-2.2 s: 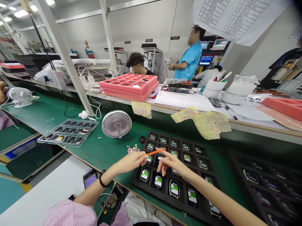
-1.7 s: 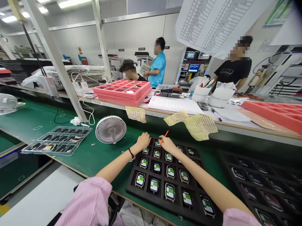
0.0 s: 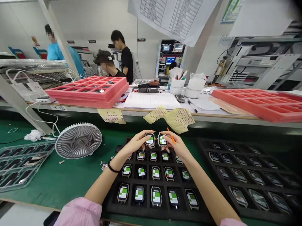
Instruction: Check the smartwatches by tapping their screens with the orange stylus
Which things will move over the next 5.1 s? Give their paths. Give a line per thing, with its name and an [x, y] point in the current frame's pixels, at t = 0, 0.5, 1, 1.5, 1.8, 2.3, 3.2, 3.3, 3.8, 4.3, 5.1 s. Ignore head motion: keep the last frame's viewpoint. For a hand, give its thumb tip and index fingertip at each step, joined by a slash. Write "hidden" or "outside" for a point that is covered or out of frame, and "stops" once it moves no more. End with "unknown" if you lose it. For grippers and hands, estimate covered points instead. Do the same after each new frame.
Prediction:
left hand: [152, 136]/[155, 132] [153, 138]/[155, 132] [152, 138]/[156, 132] [154, 143]/[155, 131] [155, 145]/[155, 131] [154, 139]/[154, 131] [150, 136]/[154, 133] [150, 137]/[154, 130] [151, 136]/[154, 134] [150, 135]/[154, 134] [151, 138]/[153, 132]
right hand: [163, 136]/[160, 134] [164, 141]/[160, 133] [165, 140]/[161, 134] [167, 138]/[162, 134] [164, 138]/[161, 132] [162, 142]/[160, 133] [164, 138]/[160, 135] [163, 139]/[160, 134] [164, 138]/[161, 135] [163, 139]/[161, 135] [162, 141]/[161, 135]

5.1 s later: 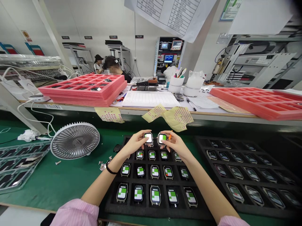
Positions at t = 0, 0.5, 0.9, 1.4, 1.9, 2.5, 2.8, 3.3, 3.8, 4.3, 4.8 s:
orange stylus: [170, 136] [170, 136] [170, 136] [171, 136] [171, 135] [171, 136] [171, 135] [171, 135] [169, 137] [166, 140] [164, 142]
silver smartwatch body: [148, 137] [148, 139] [147, 138] [147, 138] [146, 138] [147, 136] [147, 136] [146, 136] [149, 137] [149, 137] [153, 146]
silver smartwatch body: [162, 139] [165, 140] [163, 139] [166, 141] [165, 140] [166, 141] [165, 140] [166, 140] [164, 140] [164, 140] [159, 144]
left hand: [151, 137]/[152, 131] [152, 139]/[153, 134] [153, 141]/[152, 134] [149, 134]/[152, 132] [149, 133]/[151, 133] [150, 136]/[151, 130] [151, 137]/[151, 130] [147, 132]/[151, 130] [148, 133]/[152, 129] [154, 145]/[153, 130] [154, 148]/[159, 140]
right hand: [161, 140]/[160, 134] [162, 138]/[162, 135] [160, 144]/[161, 135] [163, 136]/[163, 136] [164, 135]/[162, 136] [165, 135]/[163, 135] [164, 135]/[163, 135] [165, 134]/[163, 135] [165, 134]/[162, 135] [165, 134]/[162, 135] [157, 142]/[154, 135]

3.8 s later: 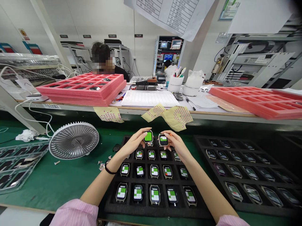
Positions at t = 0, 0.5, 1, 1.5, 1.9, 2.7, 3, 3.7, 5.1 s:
orange stylus: [168, 137] [166, 139] [163, 141] [167, 143] [165, 142] [199, 140] [194, 151] [196, 153] [188, 152]
silver smartwatch body: [148, 136] [148, 136] [152, 146] [154, 147] [154, 147] [151, 145] [153, 146] stops
silver smartwatch body: [163, 140] [163, 139] [158, 144] [161, 147] [161, 147] [158, 144] [160, 145] [161, 147] [159, 145]
left hand: [148, 133]/[152, 129] [153, 145]/[152, 129] [153, 148]/[158, 139] [159, 152]/[160, 141] [157, 151]/[162, 140] [158, 151]/[159, 137] [160, 153]/[160, 138] stops
right hand: [164, 133]/[161, 134] [165, 133]/[161, 134] [156, 142]/[153, 135] [162, 145]/[155, 140] [160, 149]/[155, 139] [192, 135]/[180, 135] [198, 143]/[179, 154] [194, 143]/[176, 154] [183, 144]/[168, 153]

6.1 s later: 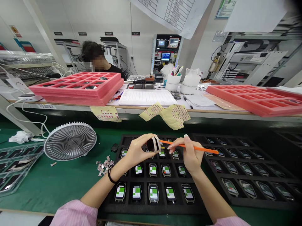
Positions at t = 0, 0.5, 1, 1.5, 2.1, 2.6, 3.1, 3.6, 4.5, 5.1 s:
orange stylus: [189, 146] [191, 143] [159, 150] [154, 144] [149, 139] [168, 137] [162, 136] hidden hidden [158, 141]
silver smartwatch body: [151, 145] [151, 145] [136, 145] [120, 146] [107, 146] stops
silver smartwatch body: [158, 144] [158, 143] [146, 155] [136, 145] [129, 138] [129, 139] stops
silver smartwatch body: hidden hidden hidden hidden hidden [148, 143] [149, 143] [149, 142] [143, 143] [143, 146]
silver smartwatch body: [160, 143] [160, 143] [160, 143] [160, 143] [160, 143] [160, 143] [160, 143] [158, 143] [152, 144] [151, 144]
left hand: [159, 151]/[158, 137] [159, 151]/[157, 136] [144, 153]/[143, 143] [112, 148]/[112, 139] [131, 142]/[134, 133] [130, 144]/[134, 141] [150, 140]/[148, 139] [147, 138]/[148, 140] [145, 143]/[145, 137] [143, 144]/[145, 141]
right hand: [185, 137]/[171, 149] [184, 136]/[173, 143] [146, 148]/[154, 150] unknown

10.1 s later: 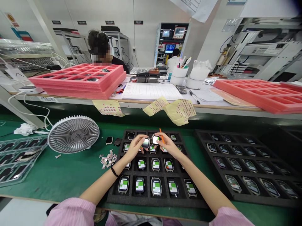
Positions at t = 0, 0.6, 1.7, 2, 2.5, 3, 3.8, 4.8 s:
orange stylus: [162, 136] [164, 137] [164, 136] [164, 137] [162, 136] [164, 136] [165, 136] [159, 146]
silver smartwatch body: [145, 143] [147, 140] [144, 144] [145, 143] [147, 140] [145, 141] [145, 142] [148, 150]
silver smartwatch body: [156, 140] [158, 140] [160, 142] [159, 140] [157, 139] [159, 140] [159, 141] [153, 149]
left hand: [146, 139]/[148, 138] [148, 142]/[148, 135] [148, 140]/[146, 140] [149, 142]/[148, 139] [149, 143]/[148, 134] [148, 140]/[147, 137] [147, 140]/[148, 136] [154, 155]/[154, 143]
right hand: [156, 141]/[154, 136] [158, 138]/[156, 136] [158, 137]/[158, 137] [156, 141]/[157, 137] [155, 143]/[156, 135] [157, 139]/[157, 136] [159, 136]/[158, 136] [154, 150]/[148, 144]

